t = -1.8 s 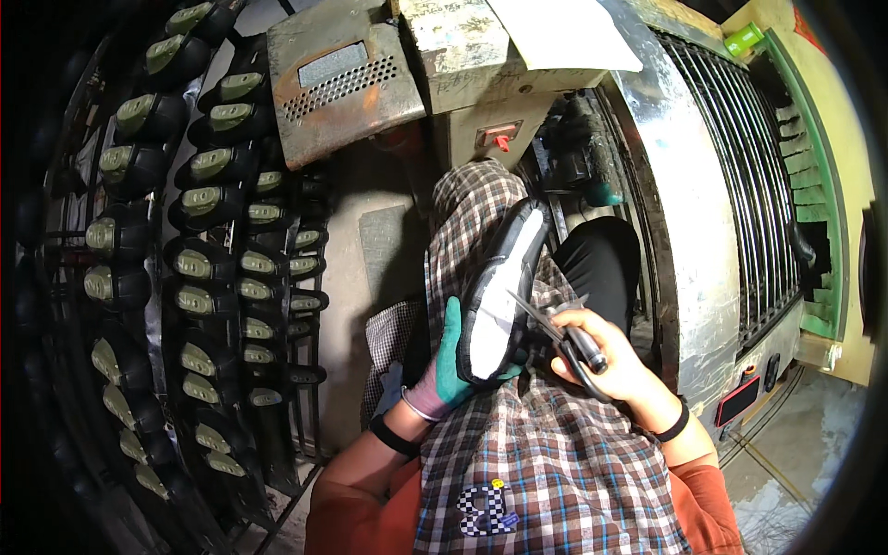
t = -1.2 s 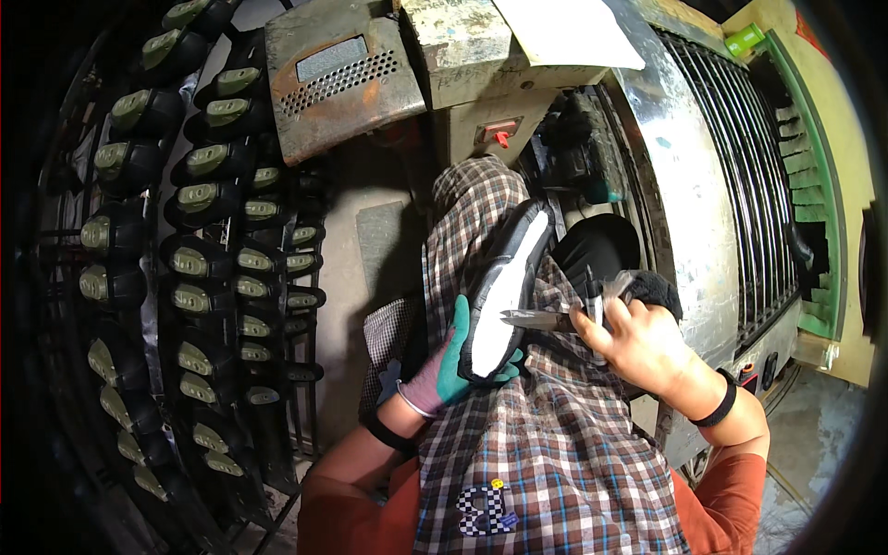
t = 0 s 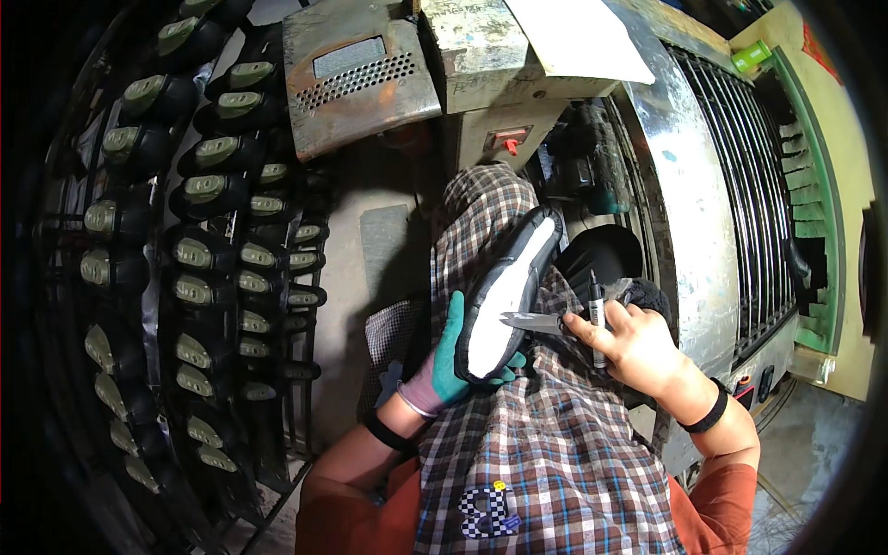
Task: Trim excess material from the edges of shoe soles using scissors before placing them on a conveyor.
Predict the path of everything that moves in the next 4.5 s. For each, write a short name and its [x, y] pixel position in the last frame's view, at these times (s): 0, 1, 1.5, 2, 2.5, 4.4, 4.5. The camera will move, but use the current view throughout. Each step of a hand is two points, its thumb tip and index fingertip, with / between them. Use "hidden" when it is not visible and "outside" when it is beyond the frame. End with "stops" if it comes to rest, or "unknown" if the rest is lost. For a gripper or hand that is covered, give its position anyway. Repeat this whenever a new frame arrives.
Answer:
black-handled scissors: [559, 325] [552, 347] [553, 326] [561, 325] [547, 327] [523, 281] [507, 293]
marker pen: [598, 319] [592, 344] [591, 327] [596, 321] [580, 336] [534, 276] [517, 283]
black shoe on a green last: [508, 296] [508, 294] [504, 290] [507, 291] [509, 292] [324, 377] [318, 424]
left hand: [449, 294]/[518, 315] [450, 291]/[520, 313] [444, 293]/[523, 319] [446, 294]/[521, 320] [451, 295]/[524, 321] [317, 387]/[329, 374] [310, 410]/[318, 404]
right hand: [614, 350]/[571, 318] [601, 363]/[561, 340] [581, 354]/[566, 317] [601, 357]/[570, 315] [563, 357]/[555, 317] [500, 298]/[498, 264] [503, 297]/[500, 262]

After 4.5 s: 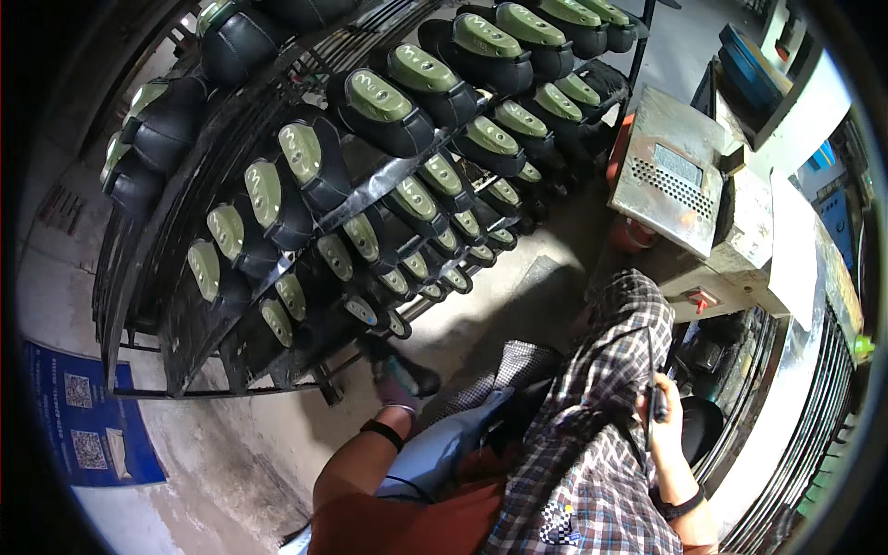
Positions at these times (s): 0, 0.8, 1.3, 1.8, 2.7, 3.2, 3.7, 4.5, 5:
black-handled scissors: [648, 405] [684, 431] [734, 390] [782, 385] [790, 287] [796, 303] [766, 409] outside [652, 554]
marker pen: [659, 404] [686, 450] [731, 418] [774, 412] [803, 295] [805, 310] [768, 424] outside outside
left hand: [405, 351]/[413, 352] [386, 305]/[378, 305] [459, 331]/[459, 330] [754, 325]/[777, 294] [753, 316]/[764, 305] [769, 318]/[773, 295] [761, 295]/[769, 276] [761, 519]/[785, 506] [756, 531]/[776, 524]
right hand: [644, 405]/[661, 382] [664, 439]/[687, 421] [717, 418]/[742, 395] [764, 409]/[788, 391] [790, 316]/[796, 295] [794, 327]/[803, 298] [751, 440]/[774, 412] outside outside

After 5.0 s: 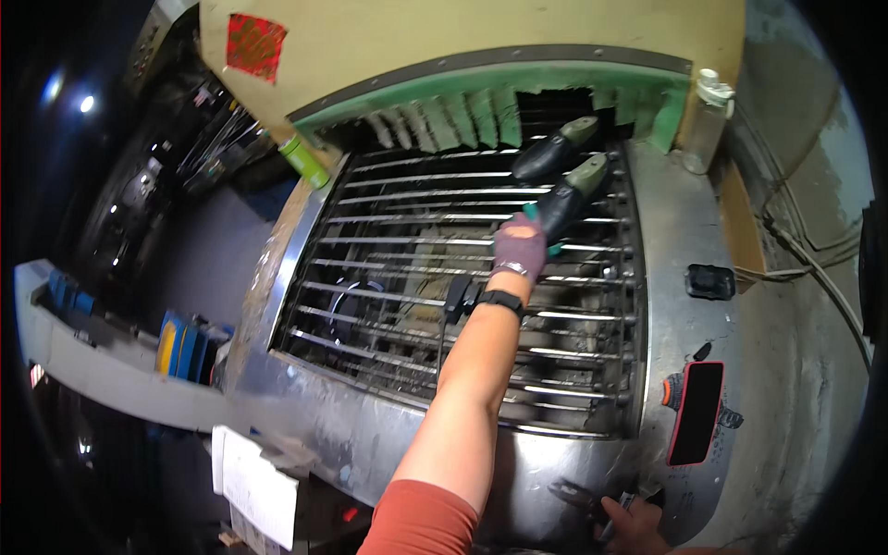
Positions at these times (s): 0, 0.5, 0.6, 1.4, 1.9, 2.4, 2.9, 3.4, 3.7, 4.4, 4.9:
black-handled scissors: [594, 506] [609, 474] [610, 470] outside outside outside outside outside outside [422, 527] outside
marker pen: [617, 513] [631, 479] [629, 473] outside outside outside outside outside outside outside outside
black shoe on a green last: [566, 198] [451, 441] [406, 505] outside outside outside outside outside outside outside outside
left hand: [553, 250]/[530, 211] [433, 460]/[459, 435] [402, 532]/[416, 498] outside outside outside outside outside outside outside outside
right hand: [602, 523]/[605, 500] [619, 487]/[624, 462] [622, 481]/[624, 455] outside outside outside outside outside outside [424, 545]/[424, 523] outside

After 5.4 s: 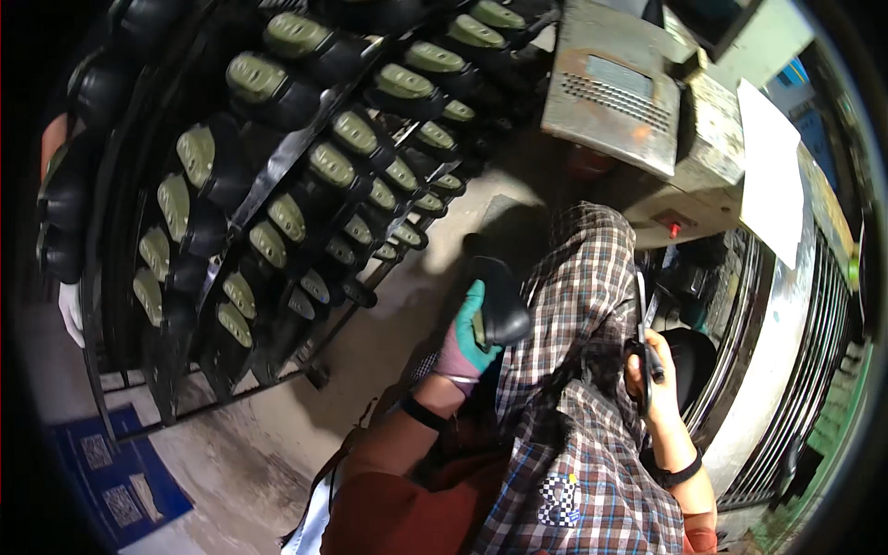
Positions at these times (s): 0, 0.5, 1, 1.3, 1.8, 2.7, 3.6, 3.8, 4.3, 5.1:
black-handled scissors: [642, 344] [666, 341] [661, 360] [668, 378] [707, 483] [642, 497] [665, 512] [683, 497] [675, 378] [663, 376]
marker pen: [655, 364] [676, 356] [670, 373] [678, 387] [706, 491] [633, 512] [663, 526] [691, 500] [686, 407] [676, 403]
black shoe on a green last: [497, 294] [388, 300] hidden hidden hidden hidden hidden hidden hidden hidden
black shoe on a green last: [795, 462] [795, 462] [795, 462] [795, 462] [795, 462] [788, 468] [783, 380] [700, 357] [635, 328] [632, 330]
left hand: [484, 306]/[493, 285] [394, 292]/[394, 293] [379, 290]/[368, 279] [423, 302]/[419, 297] [611, 281]/[629, 259] [777, 450]/[803, 433] [730, 412]/[739, 363] [652, 366]/[654, 376] [589, 315]/[617, 338] [585, 314]/[616, 337]
right hand: [627, 359]/[636, 331] [656, 349]/[667, 334] [645, 371]/[665, 348] [652, 381]/[675, 354] [698, 484]/[719, 480] [627, 503]/[648, 503] [661, 514]/[676, 513] [685, 489]/[709, 483] [678, 402]/[664, 374] [662, 396]/[651, 368]

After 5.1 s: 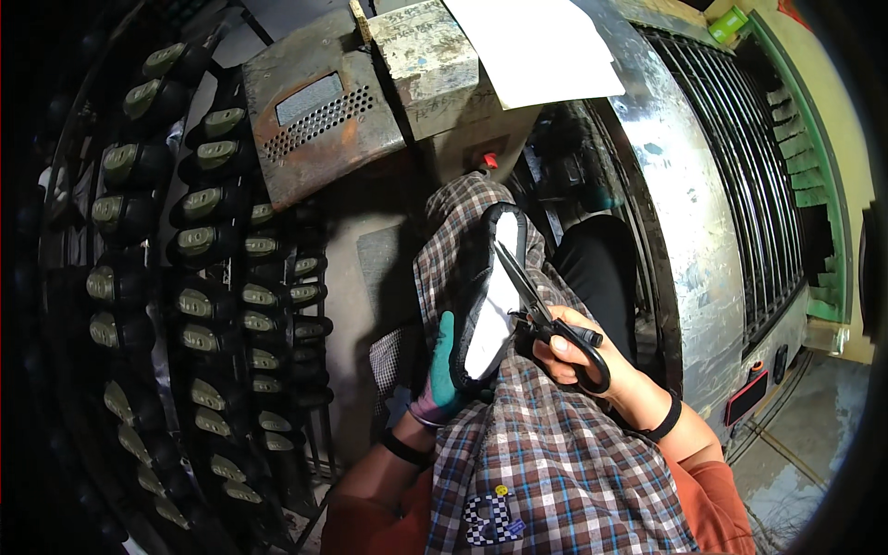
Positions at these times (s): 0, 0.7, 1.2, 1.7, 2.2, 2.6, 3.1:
black-handled scissors: [547, 321] [552, 328] [538, 323] [531, 339] [676, 309] [727, 266] [572, 43]
marker pen: [583, 334] [589, 321] [572, 321] [564, 322] [689, 303] [744, 260] [600, 53]
black shoe on a green last: [491, 297] [485, 296] [485, 296] [482, 296] [538, 263] [698, 141] [709, 139]
left hand: [444, 313]/[494, 306] [436, 311]/[497, 321] [439, 308]/[499, 317] [445, 310]/[499, 309] [494, 334]/[494, 309] [672, 196]/[648, 139] [660, 194]/[660, 173]
right hand: [555, 343]/[532, 320] [605, 350]/[569, 318] [574, 353]/[547, 319] [583, 350]/[546, 327] [661, 305]/[682, 276] [724, 258]/[745, 227] [614, 93]/[590, 45]

